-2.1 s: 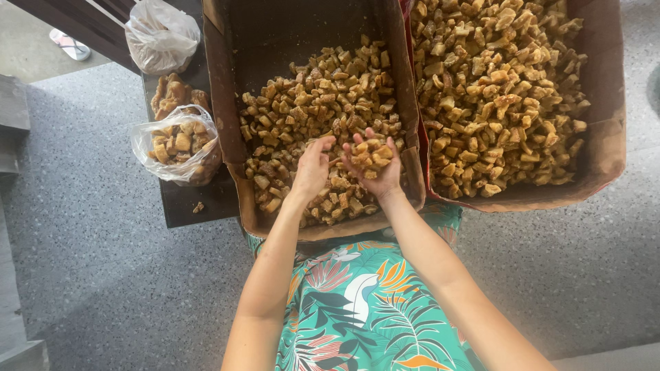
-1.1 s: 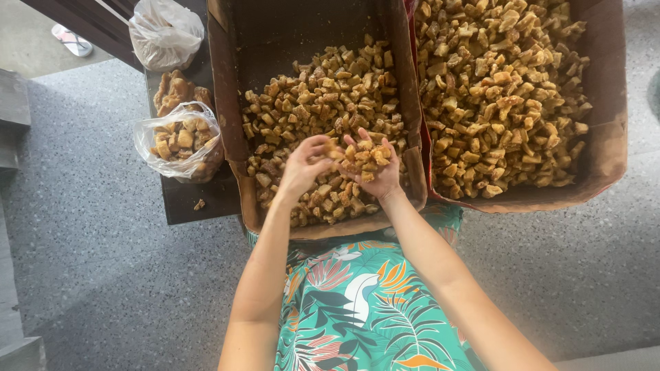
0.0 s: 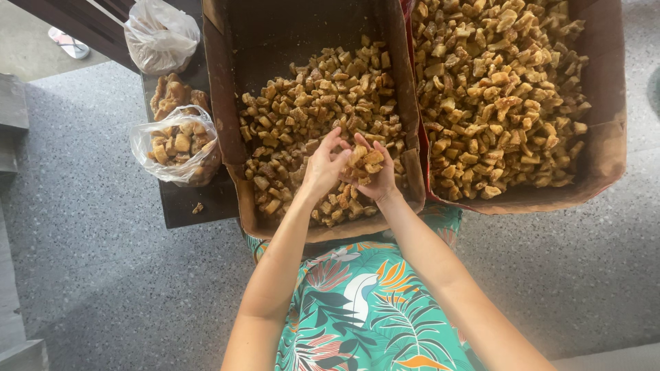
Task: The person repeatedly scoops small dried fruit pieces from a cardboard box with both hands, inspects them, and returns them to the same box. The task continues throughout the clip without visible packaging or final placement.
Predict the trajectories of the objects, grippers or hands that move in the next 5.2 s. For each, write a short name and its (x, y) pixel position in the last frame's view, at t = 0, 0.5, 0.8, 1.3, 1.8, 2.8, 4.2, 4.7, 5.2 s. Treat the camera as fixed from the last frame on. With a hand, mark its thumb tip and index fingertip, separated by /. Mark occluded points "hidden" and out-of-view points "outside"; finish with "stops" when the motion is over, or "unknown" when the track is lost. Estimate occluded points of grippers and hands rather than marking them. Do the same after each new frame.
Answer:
handful of dried fruit pieces: (363, 164) (369, 160) (431, 110) hidden hidden hidden hidden hidden hidden
handful of dried fruit pieces: hidden hidden hidden hidden (348, 169) (349, 161) (360, 165) (364, 158) (363, 160)
left hand: (345, 152)/(334, 129) (291, 178)/(268, 154) (294, 182)/(271, 161) (305, 174)/(282, 157) (349, 182)/(342, 146) (322, 150)/(322, 137) (347, 162)/(348, 139) (330, 223)/(327, 188) (321, 197)/(322, 181)
right hand: (376, 143)/(357, 135) (386, 137)/(368, 132) (457, 90)/(430, 89) (435, 87)/(412, 89) (369, 143)/(344, 142) (370, 144)/(345, 141) (379, 143)/(353, 140) (389, 140)/(365, 135) (381, 139)/(359, 134)

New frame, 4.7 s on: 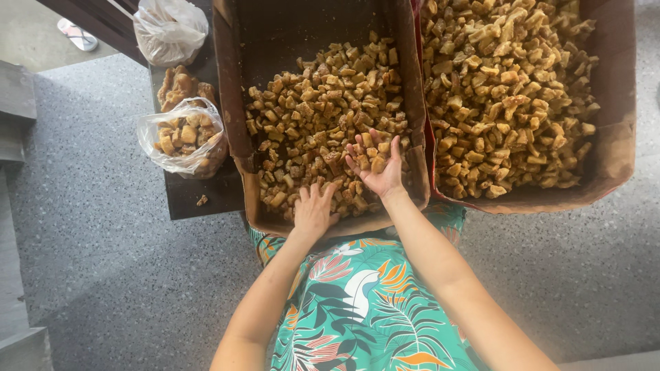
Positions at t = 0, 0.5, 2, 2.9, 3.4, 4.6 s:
left hand: (335, 219)/(333, 183) (327, 192)/(328, 177) (357, 159)/(363, 136) (352, 160)/(354, 136) (341, 184)/(332, 157) (324, 158)/(334, 155)
right hand: (397, 136)/(373, 131) (388, 136)/(367, 130) (381, 137)/(357, 138) (383, 137)/(357, 136) (392, 134)/(371, 132) (368, 141)/(348, 141)

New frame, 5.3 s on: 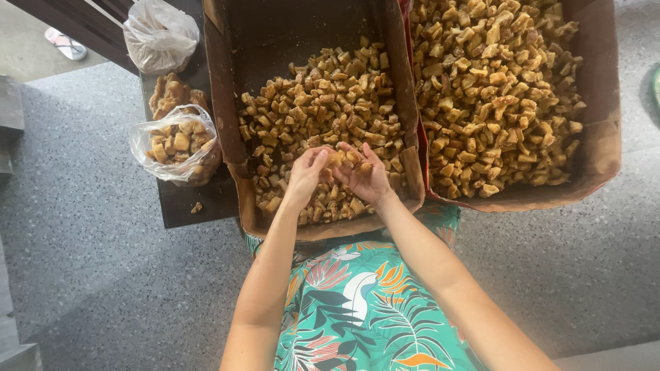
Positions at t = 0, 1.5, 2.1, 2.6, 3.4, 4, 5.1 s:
handful of dried fruit pieces: (349, 162) (367, 162) (367, 161) (357, 164) (361, 165) (361, 162) hidden
left hand: (325, 151)/(332, 151) (313, 177)/(312, 157) (317, 187)/(309, 164) (322, 175)/(324, 154) (347, 156)/(353, 142) (289, 198)/(274, 175) (318, 198)/(313, 177)
right hand: (368, 144)/(343, 145) (378, 145)/(366, 137) (373, 146)/(363, 139) (377, 142)/(353, 137) (376, 143)/(350, 139) (382, 141)/(358, 142) (508, 63)/(543, 47)

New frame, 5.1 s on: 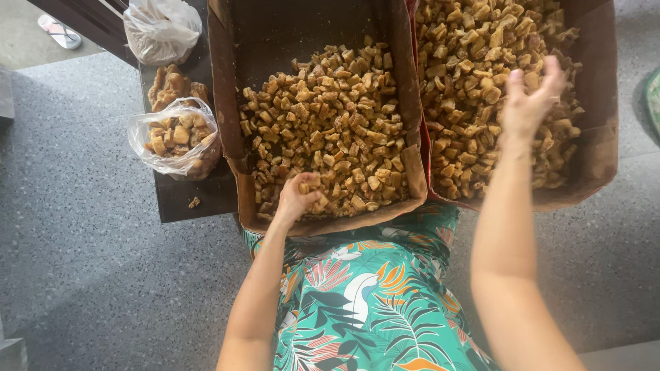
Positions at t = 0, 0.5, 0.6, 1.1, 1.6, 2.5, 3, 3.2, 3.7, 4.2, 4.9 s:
handful of dried fruit pieces: (310, 184) (348, 159) (351, 160) (354, 162) (353, 160) (351, 164) (351, 161) (353, 159) (358, 162) (355, 166) (345, 167)
left hand: (319, 195)/(313, 175) (341, 149)/(338, 138) (339, 145)/(333, 138) (339, 145)/(338, 138) (340, 159)/(334, 145) (326, 148)/(331, 152) (337, 163)/(344, 142) (348, 163)/(340, 139) (326, 217)/(312, 195) (321, 176)/(330, 162) (344, 166)/(328, 145)
right hand: (511, 65)/(546, 51) (372, 138)/(345, 137) (374, 140)/(348, 137) (380, 139)/(348, 137) (373, 141)/(352, 137) (365, 145)/(349, 146) (377, 141)/(353, 138) (380, 141)/(353, 139) (388, 138)/(359, 134) (381, 140)/(354, 139) (350, 153)/(340, 152)

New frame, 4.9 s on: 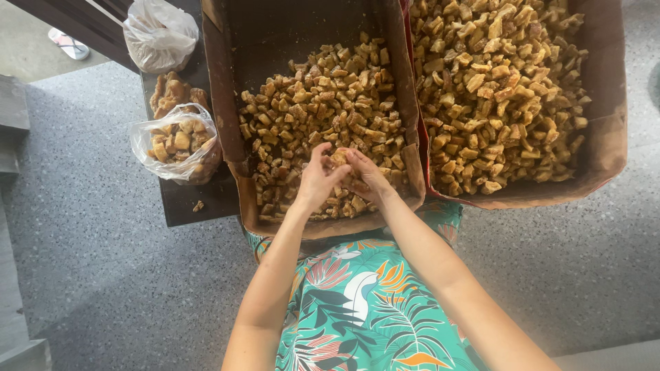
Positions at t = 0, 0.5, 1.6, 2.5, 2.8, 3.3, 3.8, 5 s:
handful of dried fruit pieces: (345, 167) (346, 172) (357, 167) (430, 117) hidden hidden hidden hidden
left hand: (343, 166)/(327, 145) (329, 152)/(334, 152) (338, 152)/(336, 153) (293, 179)/(271, 156) (302, 181)/(274, 158) (308, 170)/(303, 159) (303, 162)/(305, 137) (353, 156)/(360, 158)
right hand: (350, 153)/(340, 151) (355, 151)/(341, 155) (366, 143)/(350, 143) (443, 99)/(427, 104) (521, 63)/(578, 31) (362, 143)/(353, 141) (377, 139)/(361, 139) (383, 138)/(357, 136)

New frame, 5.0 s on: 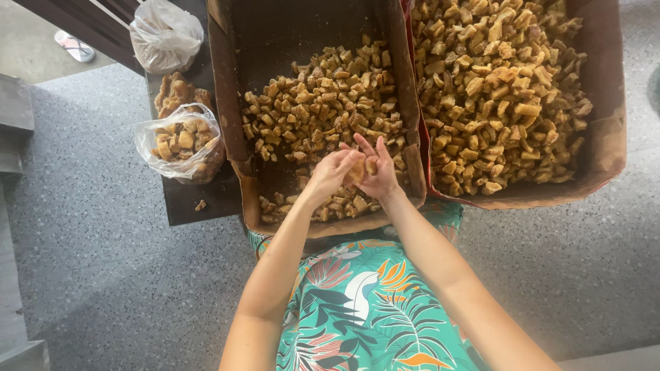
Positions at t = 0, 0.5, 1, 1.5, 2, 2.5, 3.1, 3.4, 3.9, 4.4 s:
handful of dried fruit pieces: (361, 170) (359, 162) (356, 170) (354, 166) (484, 102) hidden hidden hidden hidden hidden
handful of dried fruit pieces: hidden hidden hidden hidden hidden hidden hidden (349, 170) (356, 162) (356, 158)
left hand: (354, 156)/(360, 158) (332, 143)/(327, 136) (337, 144)/(345, 139) (325, 183)/(318, 164) (352, 206)/(342, 181) (345, 209)/(346, 187) (349, 208)/(344, 191) (348, 207)/(345, 192) (308, 171)/(309, 167) (341, 169)/(334, 159)
right hand: (383, 139)/(357, 137) (380, 140)/(354, 136) (373, 143)/(346, 144) (373, 142)/(357, 147) (507, 80)/(497, 84) (407, 99)/(416, 79) (343, 167)/(351, 135) (333, 174)/(335, 155) (372, 138)/(353, 141) (381, 137)/(356, 128)

